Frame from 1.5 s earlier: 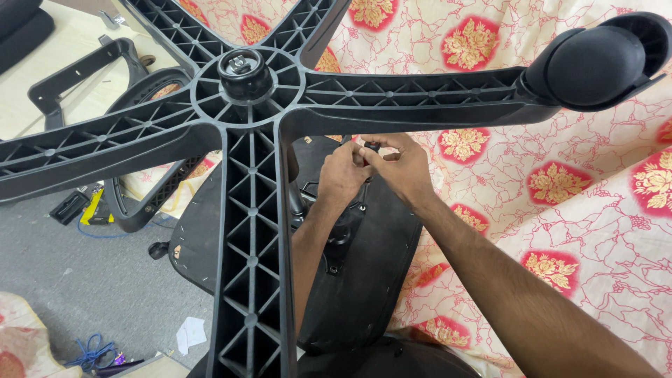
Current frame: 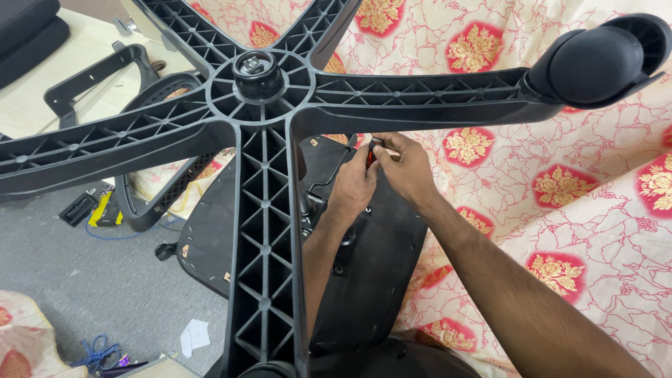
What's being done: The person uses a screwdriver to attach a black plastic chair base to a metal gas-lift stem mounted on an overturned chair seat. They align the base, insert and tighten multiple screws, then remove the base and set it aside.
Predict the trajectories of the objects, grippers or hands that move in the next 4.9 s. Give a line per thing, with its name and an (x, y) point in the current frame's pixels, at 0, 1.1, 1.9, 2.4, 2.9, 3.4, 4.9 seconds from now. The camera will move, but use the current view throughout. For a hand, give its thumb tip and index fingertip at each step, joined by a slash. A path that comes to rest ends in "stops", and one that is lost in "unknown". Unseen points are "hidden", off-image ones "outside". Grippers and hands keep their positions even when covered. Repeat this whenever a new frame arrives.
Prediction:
right hand: (373, 148)/(373, 135) (375, 149)/(377, 131) (374, 151)/(375, 133) (377, 150)/(378, 135) (376, 152)/(380, 135) (385, 168)/(382, 147) (367, 183)/(369, 171)

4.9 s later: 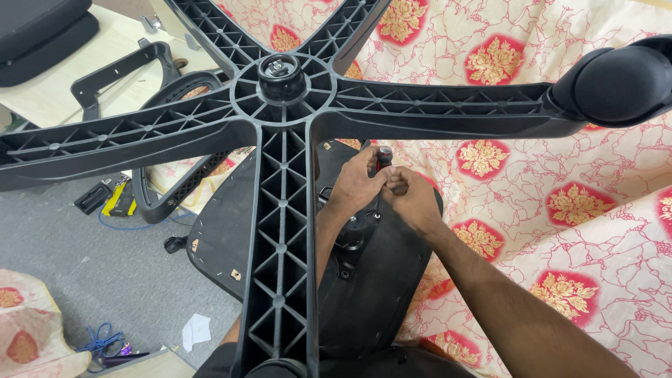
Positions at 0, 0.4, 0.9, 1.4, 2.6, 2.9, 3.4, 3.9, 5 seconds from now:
left hand: (394, 169)/(387, 153) (396, 172)/(381, 156) (395, 169)/(387, 154) (395, 168)/(392, 150) (398, 168)/(393, 149) (401, 174)/(390, 157) (404, 177)/(388, 163) (400, 176)/(386, 160) (400, 187)/(386, 171)

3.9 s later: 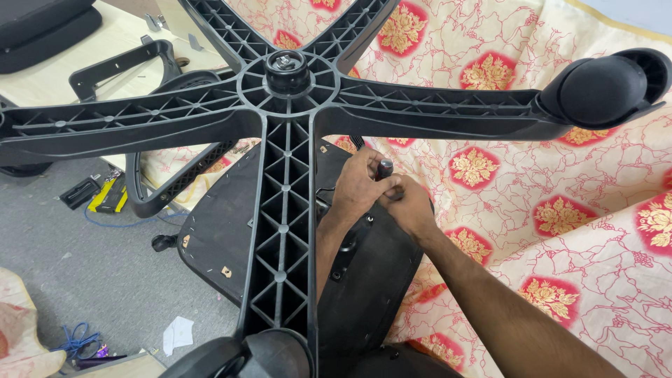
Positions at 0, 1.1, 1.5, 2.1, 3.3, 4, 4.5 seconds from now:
right hand: (376, 198)/(384, 187) (379, 203)/(378, 195) (379, 202)/(375, 193) (378, 203)/(377, 190) (381, 198)/(391, 170) (382, 196)/(382, 169) (385, 197)/(388, 183)

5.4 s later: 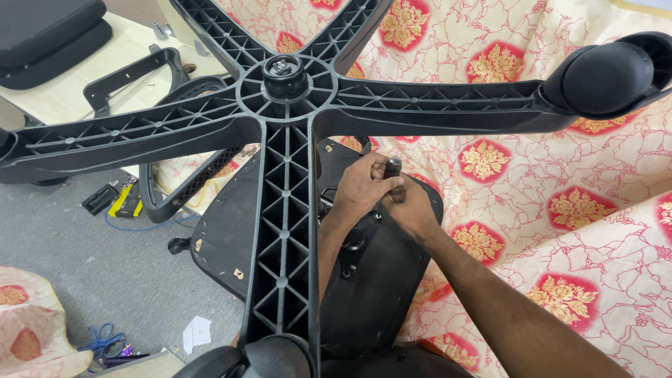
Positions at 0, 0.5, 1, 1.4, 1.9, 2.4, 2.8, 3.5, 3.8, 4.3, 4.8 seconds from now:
left hand: (403, 181)/(391, 165) (401, 180)/(392, 163) (398, 178)/(391, 160) (401, 181)/(385, 166) (398, 176)/(384, 164) (393, 175)/(390, 154) (392, 171)/(387, 158) (393, 170)/(385, 154) (392, 168)/(386, 157) (392, 166)/(385, 149) (396, 170)/(384, 156)
right hand: (382, 195)/(384, 181) (380, 198)/(387, 171) (381, 194)/(386, 166) (382, 190)/(392, 167) (380, 189)/(394, 161) (389, 179)/(404, 148) (387, 181)/(397, 150) (386, 180)/(391, 147) (382, 182)/(382, 148) (387, 176)/(389, 142) (385, 181)/(388, 146)

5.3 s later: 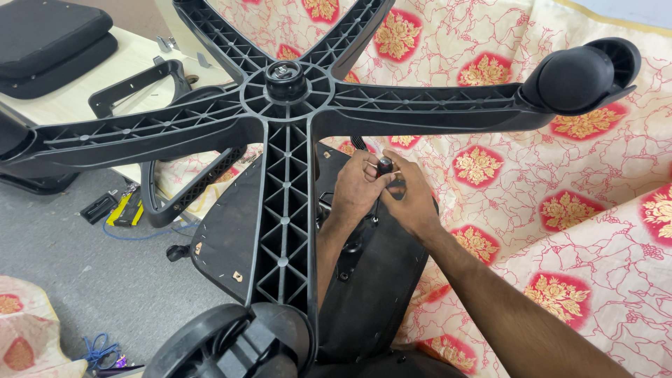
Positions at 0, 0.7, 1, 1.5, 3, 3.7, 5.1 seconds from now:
right hand: (382, 192)/(387, 152) (381, 189)/(386, 150) (381, 187)/(384, 151) (380, 187)/(381, 152) (381, 179)/(381, 149) (381, 177)/(381, 149) (374, 184)/(377, 153)

